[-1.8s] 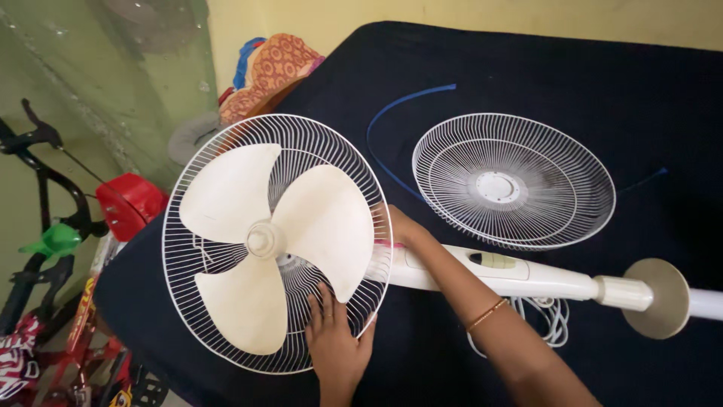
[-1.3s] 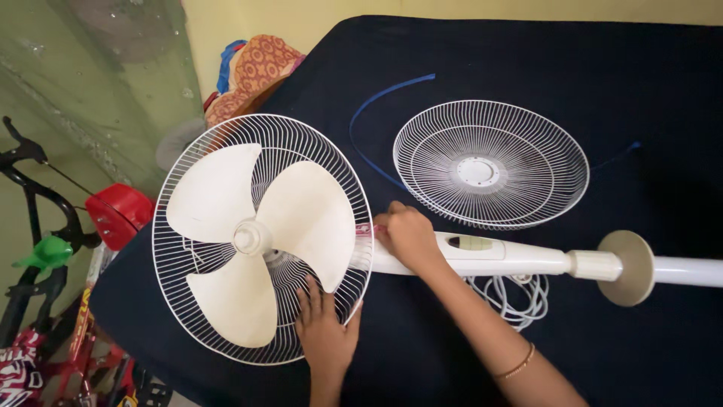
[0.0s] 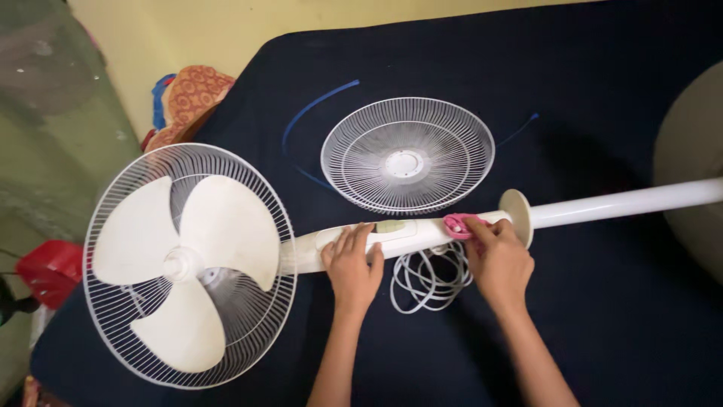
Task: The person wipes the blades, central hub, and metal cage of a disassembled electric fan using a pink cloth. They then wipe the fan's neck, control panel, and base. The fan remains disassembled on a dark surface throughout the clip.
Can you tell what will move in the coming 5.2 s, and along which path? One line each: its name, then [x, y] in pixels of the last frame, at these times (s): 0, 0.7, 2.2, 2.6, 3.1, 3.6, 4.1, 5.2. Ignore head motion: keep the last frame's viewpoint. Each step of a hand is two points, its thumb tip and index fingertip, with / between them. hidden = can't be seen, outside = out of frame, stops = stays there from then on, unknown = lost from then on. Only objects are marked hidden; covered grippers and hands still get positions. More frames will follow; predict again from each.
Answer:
pink cloth: [459, 225] [431, 220] [489, 220] [571, 206] [510, 218] [558, 211] [590, 204] [595, 190]
round beige collar disc: [515, 219] [515, 219] [515, 219] [595, 200] [608, 206] [608, 206] [625, 199] [701, 193]
left hand: [378, 245]/[369, 225] [384, 248]/[364, 225] [449, 239]/[451, 226] [451, 237]/[451, 224] [504, 237]/[491, 214] [513, 241]/[492, 220] stops
right hand: [468, 238]/[467, 219] [441, 239]/[438, 217] [496, 240]/[481, 220] [578, 220]/[570, 199] [509, 237]/[505, 212] [557, 224]/[554, 202] [596, 214]/[596, 194] [592, 183]/[602, 186]

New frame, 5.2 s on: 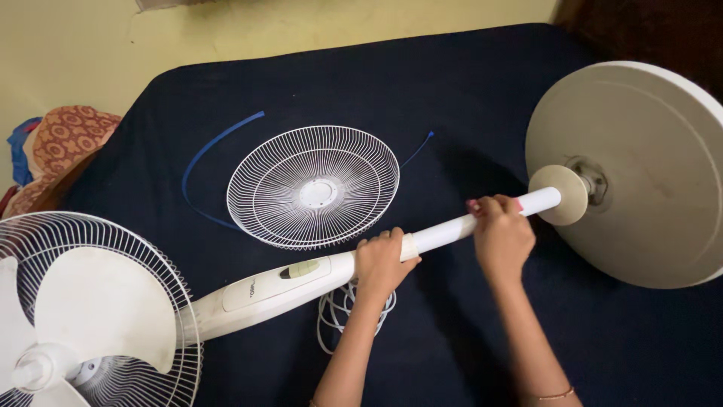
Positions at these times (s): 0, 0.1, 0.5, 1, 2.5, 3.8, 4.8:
pink cloth: [479, 207] [471, 212] [421, 239] [497, 207] [488, 223] [577, 225] [561, 223]
round beige collar disc: [558, 194] [558, 194] [558, 194] [558, 194] [558, 194] [596, 188] [580, 187]
left hand: [419, 261]/[399, 244] [416, 260]/[398, 245] [401, 258]/[395, 244] [403, 256]/[398, 245] [438, 248]/[429, 238] [540, 225]/[512, 213] [514, 225]/[495, 205]
right hand: [475, 201]/[484, 202] [460, 207]/[470, 208] [423, 263]/[418, 238] [498, 210]/[498, 207] [491, 229]/[486, 217] [580, 226]/[619, 186] [560, 220]/[581, 182]

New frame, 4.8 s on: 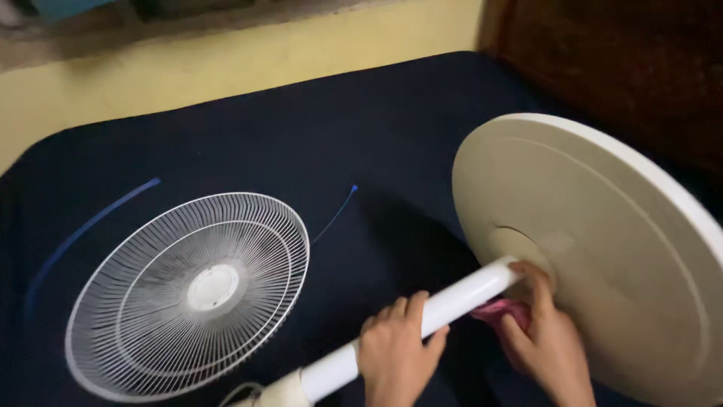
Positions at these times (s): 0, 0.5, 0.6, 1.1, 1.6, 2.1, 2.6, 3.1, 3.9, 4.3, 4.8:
pink cloth: [503, 314] [499, 307] [500, 312] [528, 359] [543, 358] [543, 355] [549, 352] [561, 367] [551, 323] [513, 241] [525, 279]
round beige collar disc: [521, 261] [525, 258] [530, 264] [529, 264] [532, 262] [540, 272] [514, 271] [440, 316] stops
white pedestal fan: [282, 395] [282, 395] [282, 395] [282, 395] [282, 395] [282, 395] [282, 395] [288, 393] [301, 393] [296, 373] [292, 383]
left hand: [443, 329]/[418, 297] [448, 343]/[427, 286] [448, 342]/[428, 288] [561, 277]/[496, 213] [563, 281]/[522, 216] [560, 288]/[546, 230] [536, 296]/[499, 247] [425, 343]/[392, 326] [422, 325]/[387, 310] [417, 317]/[384, 299] [417, 326]/[383, 307]
right hand: [501, 310]/[522, 256] [488, 308]/[502, 251] [493, 314]/[513, 253] [543, 358]/[532, 336] [552, 357]/[537, 326] [546, 350]/[537, 325] [558, 351]/[539, 326] [569, 356]/[558, 325] [542, 329]/[555, 298] [504, 258]/[495, 234] [520, 297]/[531, 259]

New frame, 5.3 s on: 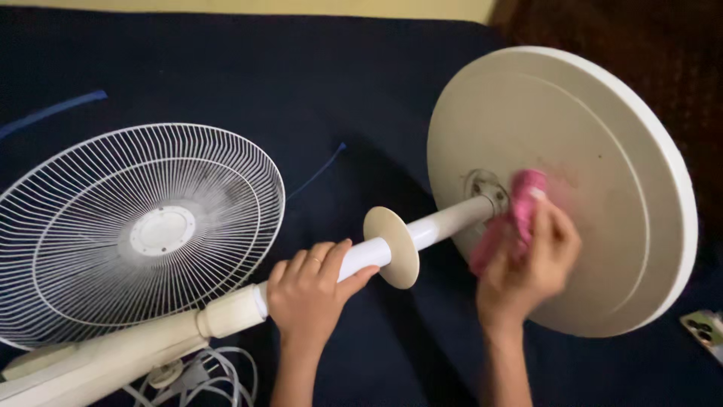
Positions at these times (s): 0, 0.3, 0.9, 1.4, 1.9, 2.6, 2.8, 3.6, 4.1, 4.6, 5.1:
pink cloth: [517, 211] [484, 209] [469, 220] [453, 247] [473, 345] [459, 208] [471, 241] [484, 222] [502, 233] [446, 262] [421, 390]
white pedestal fan: [234, 312] [236, 313] [226, 328] stops
left hand: [375, 268]/[343, 246] [374, 267]/[345, 247] [426, 273]/[429, 242] [467, 241]/[438, 202] [461, 315]/[454, 302] [466, 215]/[462, 200] [473, 237]/[470, 226] [484, 201]/[470, 186] [505, 226]/[492, 221] [431, 227]/[443, 199] [381, 318]/[397, 302]
right hand: [510, 223]/[531, 200] [472, 241]/[496, 197] [473, 224]/[483, 203] [482, 227]/[460, 226] [630, 280]/[570, 256] [591, 277]/[554, 253] [590, 279]/[558, 252] [500, 259]/[512, 211] [513, 256]/[499, 261] [454, 248]/[453, 185] outside/[425, 348]

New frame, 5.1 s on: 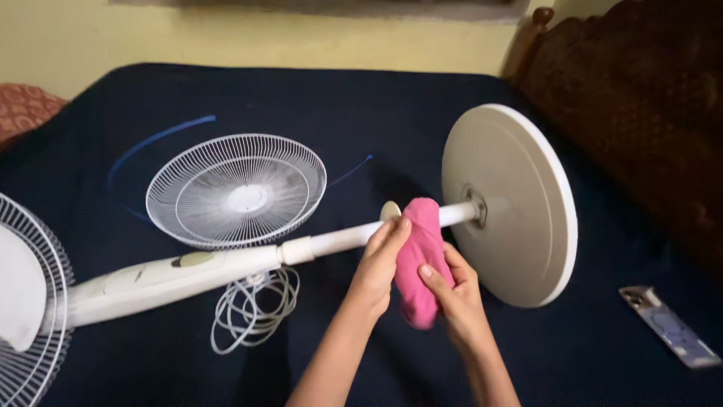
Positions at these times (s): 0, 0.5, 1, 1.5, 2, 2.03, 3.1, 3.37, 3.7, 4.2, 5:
pink cloth: [421, 260] [539, 190] [506, 153] [473, 122] [461, 168] [459, 169] [501, 155] [503, 173] [514, 221] [499, 260] [490, 240]
left hand: [405, 225]/[413, 224] [460, 219]/[451, 204] [460, 213]/[449, 210] [464, 226]/[436, 216] [449, 230]/[433, 211] [449, 231]/[432, 211] [481, 152]/[499, 117] [484, 151]/[486, 116] [494, 155]/[486, 119] [485, 183]/[471, 151] [450, 228]/[450, 201]
right hand: [424, 266]/[425, 241] [520, 209]/[531, 182] [498, 178]/[502, 142] [466, 141]/[467, 115] [428, 158]/[433, 146] [428, 162]/[432, 152] [485, 182]/[479, 158] [499, 206]/[493, 179] [512, 249]/[506, 226] [501, 292]/[492, 265] [490, 267]/[485, 240]

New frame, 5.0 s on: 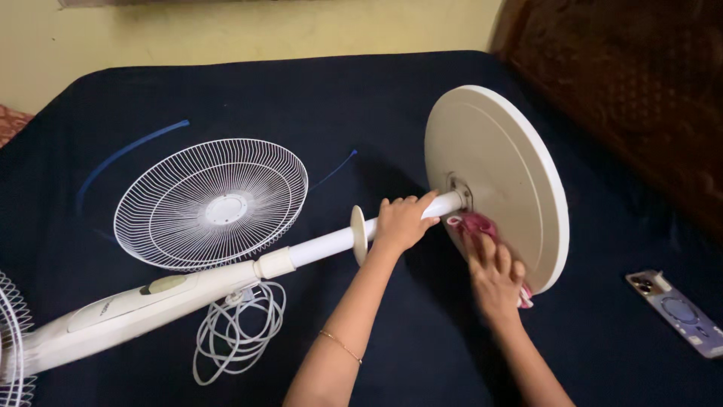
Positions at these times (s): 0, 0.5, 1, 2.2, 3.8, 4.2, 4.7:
pink cloth: [478, 231] [464, 250] [453, 238] [555, 198] [573, 301] [389, 203] [392, 208]
white pedestal fan: [276, 263] [274, 263] [276, 257] [273, 259] [261, 257] stops
left hand: [436, 220]/[435, 191] [432, 216]/[427, 190] [432, 213]/[426, 188] [461, 202]/[434, 191] [387, 233]/[390, 217] [328, 243]/[306, 242] [322, 245]/[307, 231]
right hand: [479, 260]/[473, 231] [424, 235]/[419, 214] [412, 221]/[412, 204] [527, 200]/[530, 183] [535, 278]/[543, 243] [393, 219]/[386, 196] [396, 226]/[389, 208]

